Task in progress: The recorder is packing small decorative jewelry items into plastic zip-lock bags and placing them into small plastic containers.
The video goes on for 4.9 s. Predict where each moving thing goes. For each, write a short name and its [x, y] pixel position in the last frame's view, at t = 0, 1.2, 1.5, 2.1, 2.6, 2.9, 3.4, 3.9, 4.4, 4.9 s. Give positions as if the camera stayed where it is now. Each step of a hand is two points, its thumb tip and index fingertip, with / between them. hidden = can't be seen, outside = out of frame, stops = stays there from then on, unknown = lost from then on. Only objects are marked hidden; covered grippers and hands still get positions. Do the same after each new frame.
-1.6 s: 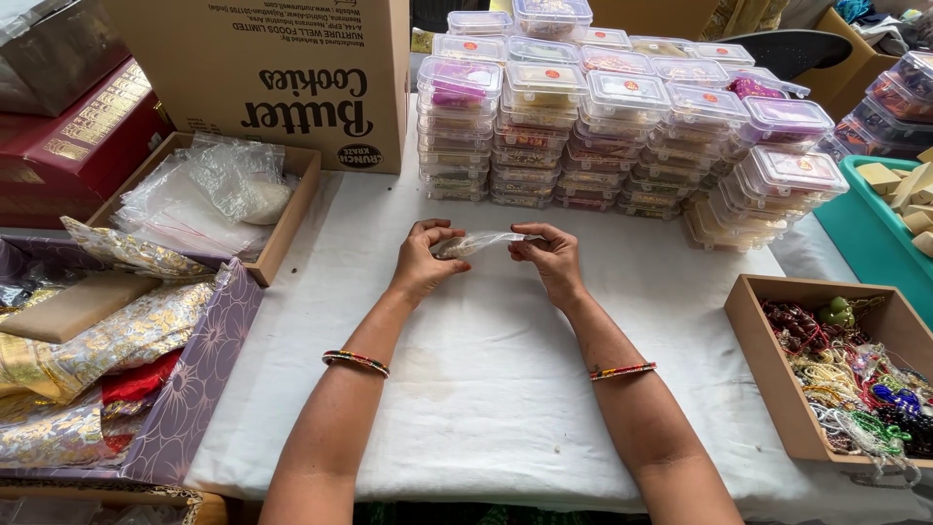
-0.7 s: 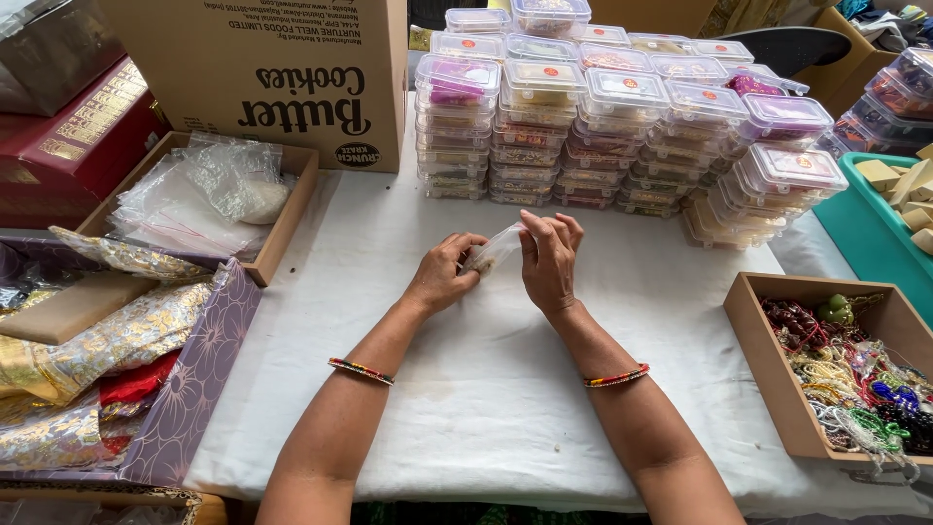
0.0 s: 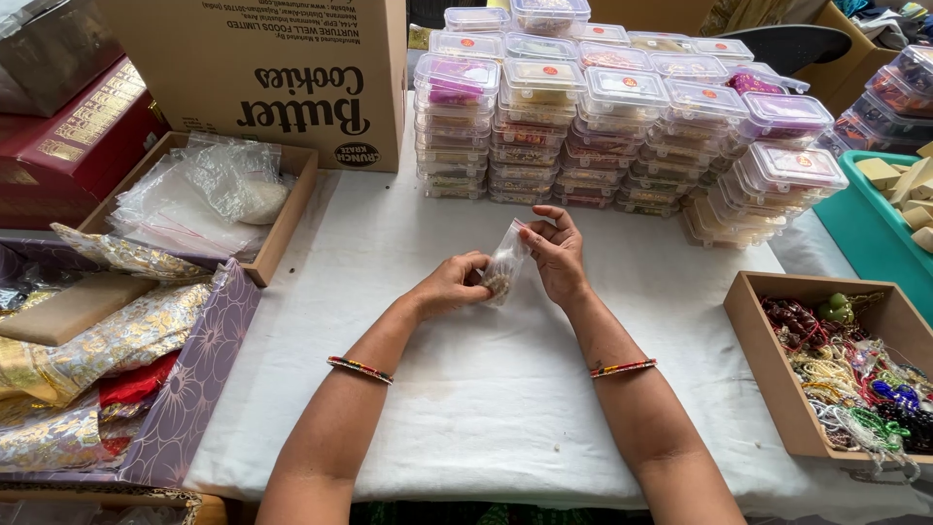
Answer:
small clear zip-lock bag of jewelry: [503, 268] [471, 243] [471, 244] [469, 246] [467, 249] [473, 252] [475, 253] [475, 242] stops
left hand: [489, 295]/[502, 277] [470, 252]/[474, 234] [469, 251]/[470, 238] [471, 250]/[472, 246] [466, 247]/[467, 238] [475, 255]/[477, 248] [474, 256]/[477, 247] [462, 246]/[471, 237] [468, 257]/[467, 236] [465, 259]/[465, 241]
right hand: [525, 230]/[534, 210] [493, 249]/[482, 256] [490, 248]/[484, 262] [483, 257]/[477, 252] [479, 263]/[478, 258] [491, 243]/[485, 237] [495, 238]/[491, 236] [478, 259]/[494, 233] [477, 260]/[484, 251] [478, 260]/[494, 223]

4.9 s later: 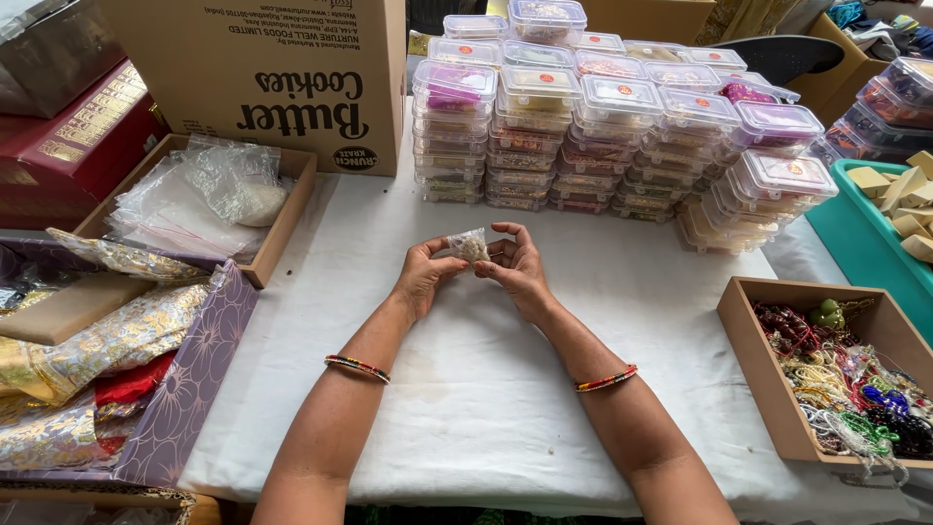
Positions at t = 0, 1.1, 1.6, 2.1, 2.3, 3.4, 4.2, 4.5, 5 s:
small clear zip-lock bag of jewelry: [468, 246] [488, 241] [483, 242] [487, 245] [485, 246] [486, 246] [552, 211] [530, 215] [516, 244]
gold-patterned organza pouch: [108, 341] [108, 341] [108, 341] [108, 341] [108, 341] [91, 277] [469, 209] [465, 247] [474, 254]
left hand: [464, 261]/[464, 243] [470, 252]/[458, 244] [446, 243]/[449, 227] [92, 241]/[96, 227] [84, 286]/[78, 251] [36, 218]/[50, 216] [440, 223]/[418, 171] [452, 274]/[452, 244] [465, 305]/[467, 297]
right hand: [477, 263]/[493, 226] [495, 252]/[506, 223] [488, 251]/[489, 239] [493, 253]/[493, 241] [491, 253]/[491, 241] [493, 252]/[491, 237] [545, 219]/[554, 217] [531, 227]/[541, 218] [517, 258]/[525, 240]

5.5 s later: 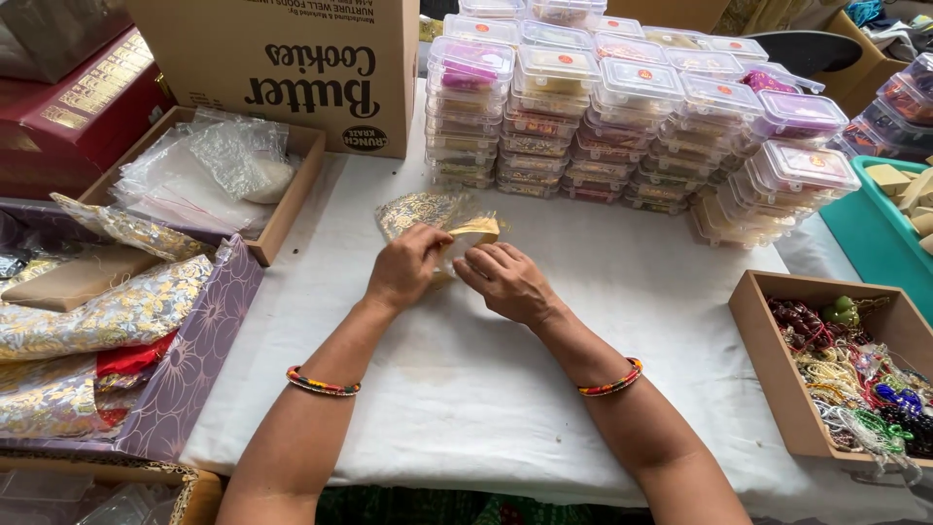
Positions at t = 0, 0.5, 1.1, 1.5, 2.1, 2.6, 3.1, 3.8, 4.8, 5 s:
gold-patterned organza pouch: [432, 222] [421, 229] [437, 231] [453, 224] [493, 243] [487, 253] [470, 251] [447, 230] [461, 261] [463, 267]
left hand: [438, 243]/[446, 239] [460, 272]/[470, 234] [483, 296]/[506, 251] [486, 291]/[518, 253] [419, 207]/[396, 177] [451, 256]/[451, 249] [442, 261]/[439, 234] [426, 247]/[420, 226] [433, 267]/[426, 256] [429, 265]/[425, 249]
right hand: [470, 271]/[455, 261] [478, 259]/[470, 246] [498, 242]/[502, 227] [485, 254]/[468, 245] [489, 225]/[475, 206] [481, 245]/[468, 231] [474, 261]/[459, 247] [497, 241]/[493, 224] [505, 248]/[505, 235] [508, 255]/[504, 250]

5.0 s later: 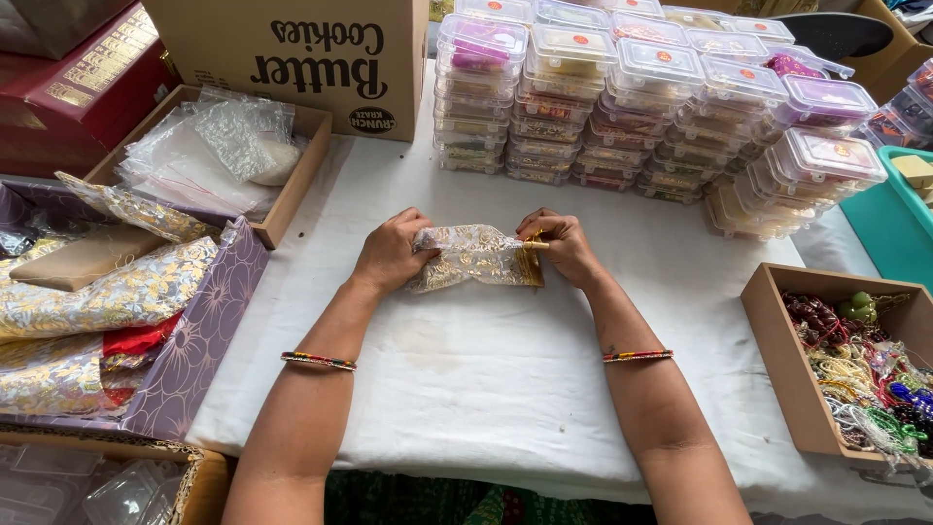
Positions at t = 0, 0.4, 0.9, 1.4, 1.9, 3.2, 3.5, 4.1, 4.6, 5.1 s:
gold-patterned organza pouch: [475, 255] [479, 268] [479, 263] [497, 231] [506, 225] [489, 220] [482, 238] [457, 254] [467, 236] [469, 244]
left hand: [440, 252]/[437, 236] [426, 268]/[434, 266] [434, 283]/[448, 252] [431, 268]/[472, 223] [465, 269]/[489, 245] [458, 225]/[456, 230] [476, 248]/[459, 254] [445, 242]/[453, 234] [459, 238]/[453, 204] [466, 249]/[462, 221]
right hand: [521, 244]/[516, 239] [528, 255]/[513, 260] [491, 304]/[506, 255] [534, 221]/[531, 216] [545, 200]/[547, 189] [490, 232]/[492, 219] [493, 236]/[485, 227] [475, 256]/[475, 248] [480, 232]/[498, 203] [475, 251]/[478, 238]

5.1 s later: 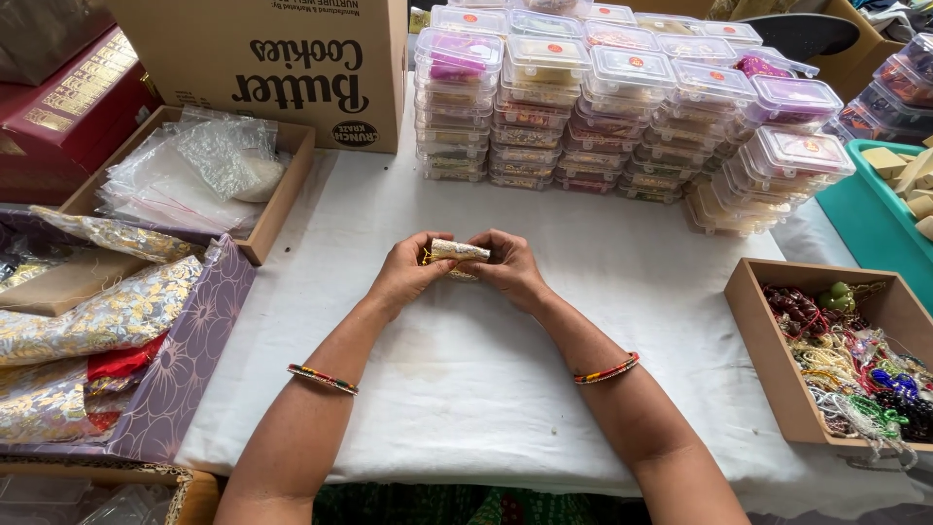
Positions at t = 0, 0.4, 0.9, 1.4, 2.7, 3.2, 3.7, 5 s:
gold-patterned organza pouch: [456, 257] [441, 231] [465, 233] [447, 258] [434, 259] [434, 262] [443, 244] [454, 248]
left hand: [453, 262]/[448, 234] [436, 247]/[432, 234] [458, 265]/[446, 242] [446, 255]/[438, 218] [138, 200]/[93, 154] unknown
right hand: [462, 263]/[464, 250] [474, 231]/[475, 241] [476, 238]/[471, 230] [449, 269]/[449, 243] [445, 271]/[445, 243] [451, 276]/[440, 251] [447, 264]/[449, 239] [467, 258]/[462, 235]

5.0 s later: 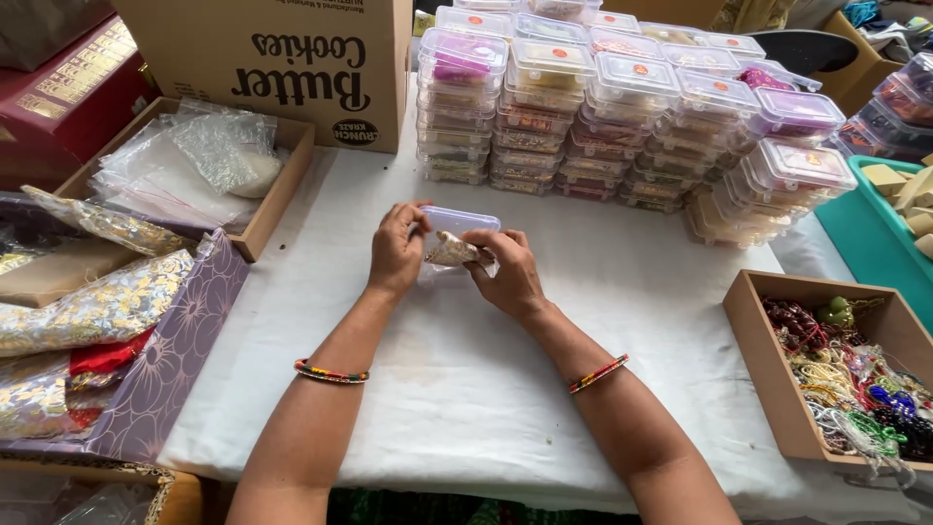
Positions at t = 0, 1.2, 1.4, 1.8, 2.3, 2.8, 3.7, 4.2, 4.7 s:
small clear plastic container with hinged lid: [456, 242] [456, 253] [456, 250] [456, 253] [457, 250] [454, 248] [457, 262] [460, 249] [459, 250]
left hand: [417, 228]/[423, 229] [449, 251]/[439, 246] [449, 249]/[435, 244] [436, 249]/[444, 251] [442, 276]/[448, 243] [448, 277]/[417, 179] [446, 289]/[451, 244] [452, 262]/[454, 239] [453, 260]/[456, 224]
right hand: [467, 261]/[462, 238] [467, 256]/[470, 246] [465, 257]/[469, 248] [466, 264]/[464, 260] [460, 280]/[457, 262] [455, 284]/[477, 208] [460, 291]/[464, 245] [471, 265]/[475, 223] [474, 257]/[473, 223]

